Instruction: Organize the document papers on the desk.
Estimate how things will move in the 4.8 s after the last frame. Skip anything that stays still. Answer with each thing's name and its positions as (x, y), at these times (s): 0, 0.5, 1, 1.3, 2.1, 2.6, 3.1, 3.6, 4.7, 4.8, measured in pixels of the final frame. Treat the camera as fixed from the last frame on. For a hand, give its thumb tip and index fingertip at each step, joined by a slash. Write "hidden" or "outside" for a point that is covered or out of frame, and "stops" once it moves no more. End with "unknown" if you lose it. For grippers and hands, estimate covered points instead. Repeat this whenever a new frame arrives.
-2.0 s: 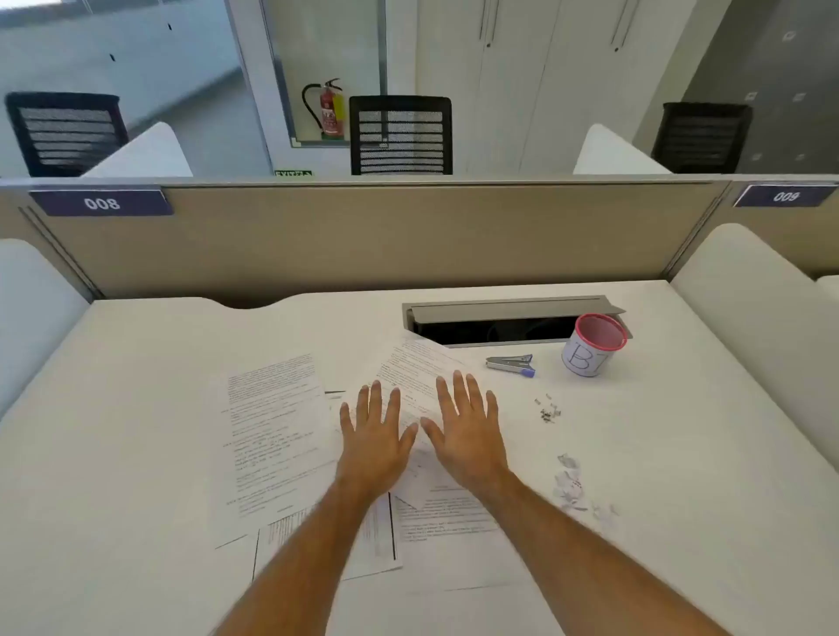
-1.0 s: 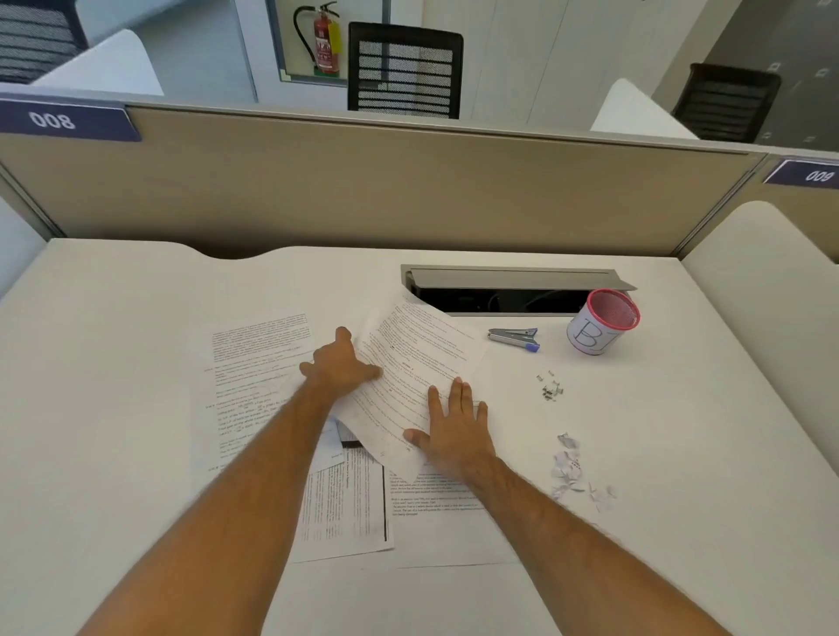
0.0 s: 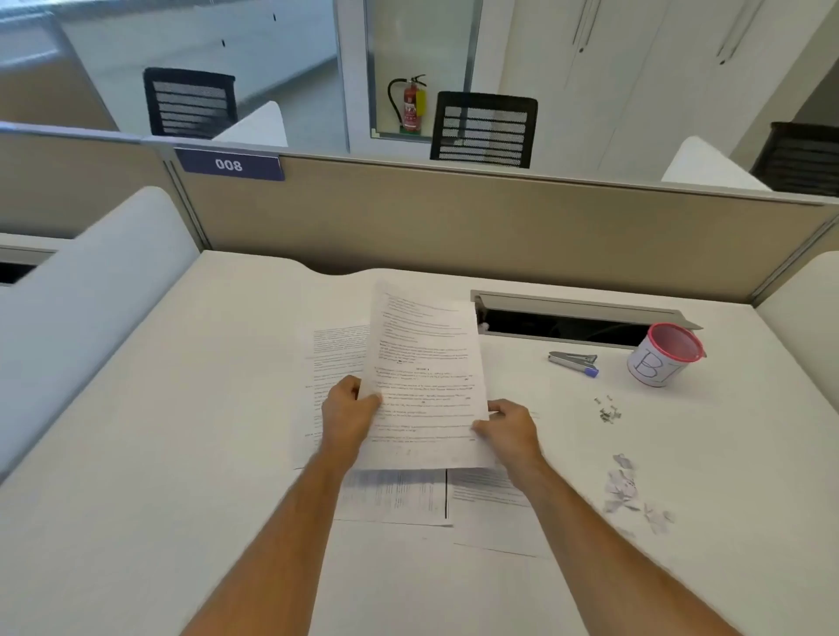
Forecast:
printed paper sheet: (423, 380) (364, 395) (358, 396) (358, 395) (361, 394) (366, 392) (355, 393) (398, 400) (392, 440) (391, 438)
printed paper sheet: (330, 367) (330, 367) (330, 367) (330, 367) (330, 367) (303, 360) hidden hidden hidden hidden
left hand: (377, 397)/(374, 392) (313, 416)/(306, 402) (322, 408)/(305, 401) (328, 408)/(315, 403) (335, 395)/(335, 393) (342, 404)/(330, 399) (318, 391)/(321, 376) (359, 398)/(361, 390) (347, 429)/(335, 417) (354, 425)/(332, 408)
right hand: (473, 428)/(475, 415) (429, 423)/(416, 402) (402, 438)/(405, 398) (399, 441)/(400, 401) (400, 440)/(400, 401) (400, 441)/(401, 401) (395, 441)/(405, 391) (438, 411)/(450, 396) (409, 460)/(415, 429) (408, 459)/(416, 428)

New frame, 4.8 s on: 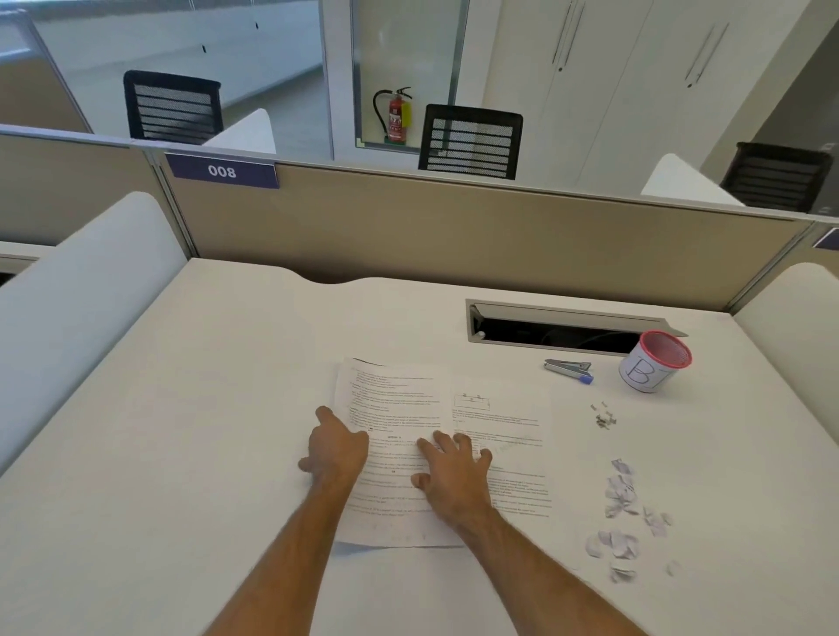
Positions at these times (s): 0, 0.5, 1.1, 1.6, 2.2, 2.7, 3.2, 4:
printed paper sheet: (396, 449) (412, 420) (503, 444) (509, 467) (500, 469) (497, 466) (507, 466) (538, 365)
left hand: (359, 436)/(335, 420) (373, 407)/(380, 398) (458, 423)/(460, 410) (455, 447)/(455, 440) (499, 473)/(462, 431) (501, 476)/(459, 431) (500, 479)/(460, 433) (482, 361)/(485, 355)
right hand: (414, 470)/(420, 438) (431, 445)/(462, 403) (544, 451)/(548, 447) (551, 483)/(564, 454) (532, 489)/(556, 455) (525, 462)/(542, 460) (554, 469)/(544, 452) (574, 391)/(577, 371)

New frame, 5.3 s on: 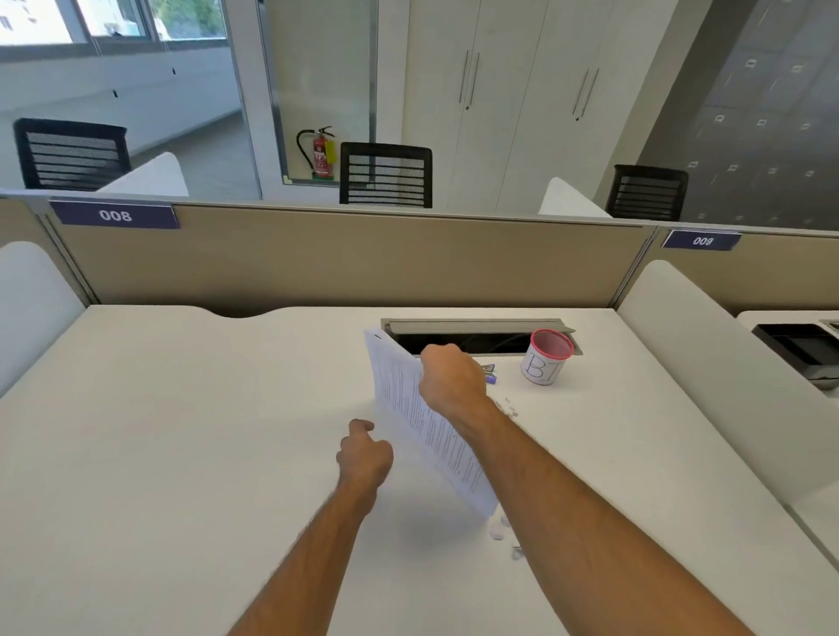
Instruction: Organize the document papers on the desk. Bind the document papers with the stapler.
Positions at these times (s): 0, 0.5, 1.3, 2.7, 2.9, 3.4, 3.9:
printed paper sheet: (426, 422) (422, 409) (429, 388) (403, 439) (401, 439) (403, 445) (405, 455)
small blue and silver stapler: hidden hidden hidden (463, 370) (461, 372) (451, 338) (396, 327)
left hand: (372, 451)/(368, 425) (378, 422)/(348, 423) (380, 394)/(381, 384) (367, 394)/(372, 392) (366, 396)/(371, 394) (367, 401)/(373, 400) (375, 404)/(385, 404)
right hand: (424, 376)/(425, 373) (446, 369)/(437, 368) (460, 406)/(464, 388) (477, 379)/(468, 367) (471, 376)/(463, 367) (454, 327)/(451, 325) (399, 312)/(400, 314)

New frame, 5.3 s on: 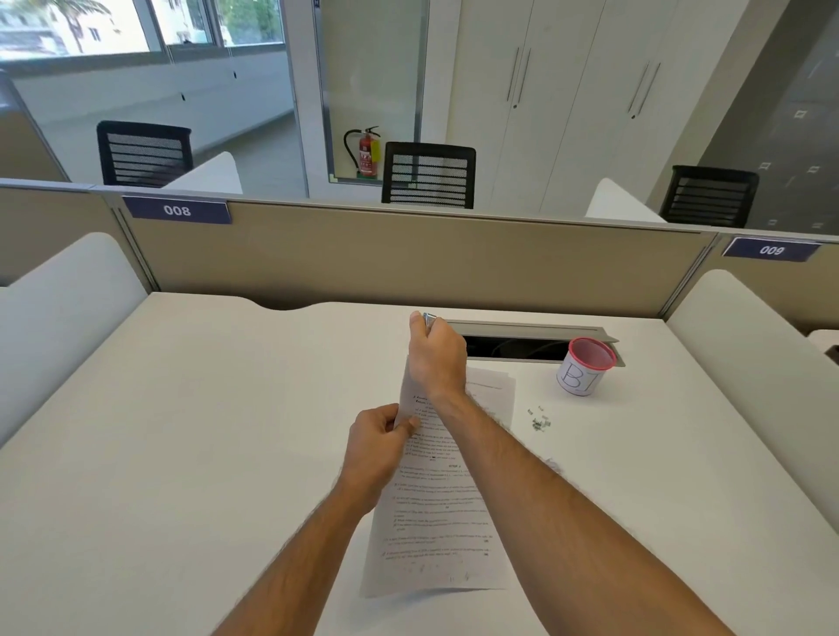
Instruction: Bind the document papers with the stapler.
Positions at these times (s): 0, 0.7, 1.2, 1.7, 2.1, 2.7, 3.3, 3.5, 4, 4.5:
printed paper sheet: (435, 483) (434, 491) (432, 491) (419, 495) (429, 481) (432, 469) (434, 463) (435, 455) stops
small blue and silver stapler: (429, 324) (426, 331) (425, 328) (445, 328) (463, 338) (485, 355) (500, 357) (498, 364) (502, 360) (532, 366)
left hand: (415, 419)/(425, 420) (415, 398)/(429, 399) (415, 398)/(429, 400) (401, 390)/(398, 400) (403, 382)/(398, 393) stops
right hand: (420, 311)/(419, 345) (413, 319)/(409, 358) (416, 318)/(412, 358) (432, 312)/(426, 336) (447, 328)/(454, 350) (479, 357)/(482, 363) (495, 361)/(500, 360) (500, 372)/(501, 361) (504, 368)/(498, 364) (506, 375)/(496, 362)

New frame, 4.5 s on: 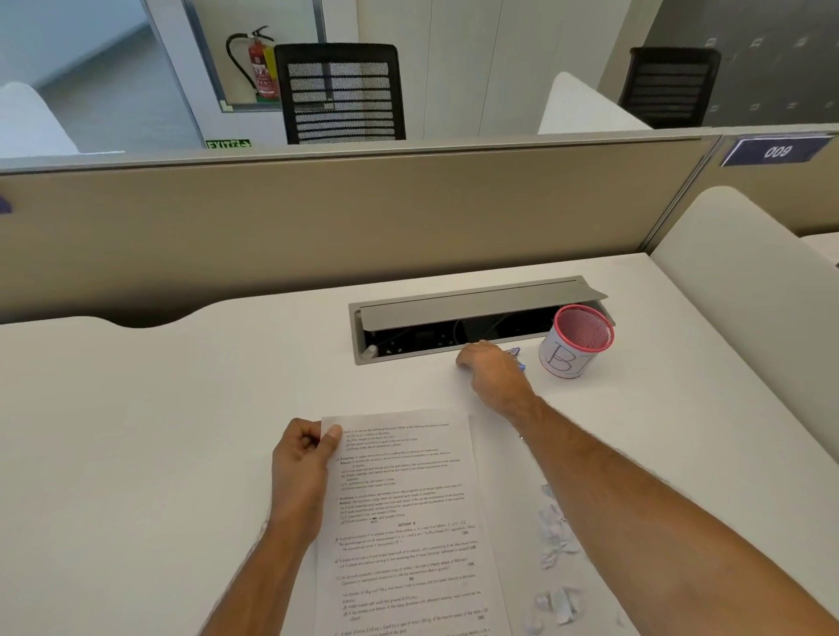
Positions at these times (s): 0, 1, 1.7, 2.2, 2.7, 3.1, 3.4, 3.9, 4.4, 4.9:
printed paper sheet: (406, 527) (407, 531) (406, 582) outside outside outside outside outside outside outside
small blue and silver stapler: (511, 359) (507, 356) (496, 369) stops
left hand: (337, 429)/(326, 444) (339, 433)/(326, 448) (345, 457)/(345, 474) (333, 470)/(339, 503) (296, 476)/(332, 524) (316, 492)/(329, 486) (332, 491)/(354, 479) (344, 478)/(358, 468) (406, 503)/(383, 436) (283, 440)/(309, 440)
right hand: (477, 369)/(462, 351) (462, 367)/(453, 347) (375, 451)/(364, 433) (304, 540)/(333, 465) (355, 518)/(323, 560) (388, 508)/(343, 522) (390, 510)/(348, 507) (391, 477)/(369, 497) (409, 436)/(364, 464) (339, 445)/(317, 458)

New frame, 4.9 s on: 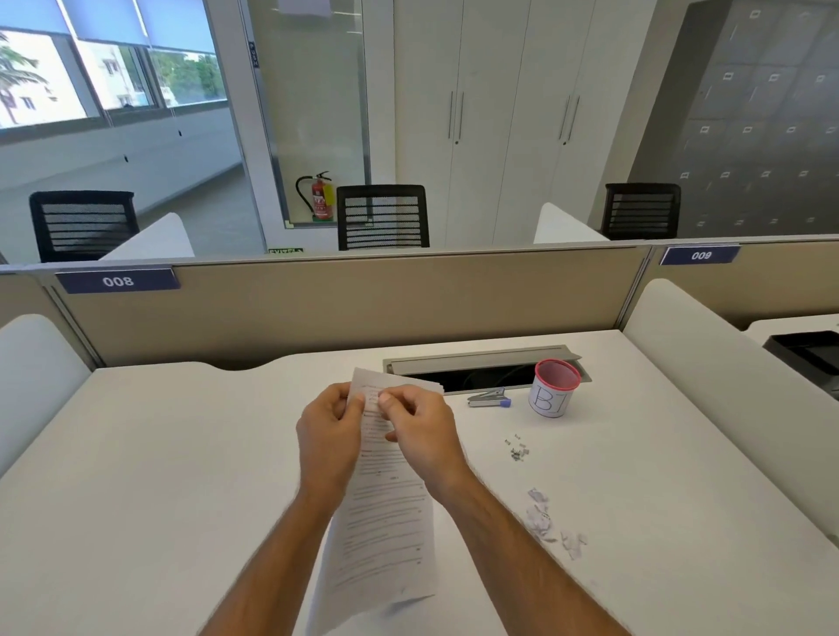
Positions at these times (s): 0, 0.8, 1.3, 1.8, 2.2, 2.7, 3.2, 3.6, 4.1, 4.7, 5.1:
printed paper sheet: (383, 505) (372, 480) (379, 480) (381, 510) (408, 543) (389, 507) (390, 543) (391, 559) (381, 553) stops
small blue and silver stapler: (489, 399) (499, 392) (475, 394) (390, 462) (398, 459) (448, 470) (445, 476) (447, 504) (405, 479) (405, 459) (406, 458)
left hand: (356, 390)/(369, 393) (348, 406)/(342, 426) (348, 413)/(336, 432) (355, 415)/(344, 427) (360, 407)/(362, 417) (390, 400)/(384, 373) (384, 434)/(385, 456) (383, 449)/(379, 472) (381, 443)/(386, 459) (381, 441)/(388, 460) (387, 440)/(392, 458)
right hand: (387, 389)/(374, 398) (472, 403)/(470, 394) (483, 399)/(474, 396) (387, 436)/(377, 427) (357, 447)/(360, 424) (401, 433)/(391, 433) (426, 457)/(431, 442) (438, 484)/(436, 486) (401, 469)/(403, 472) (398, 456)/(400, 463) (401, 458)/(401, 461)

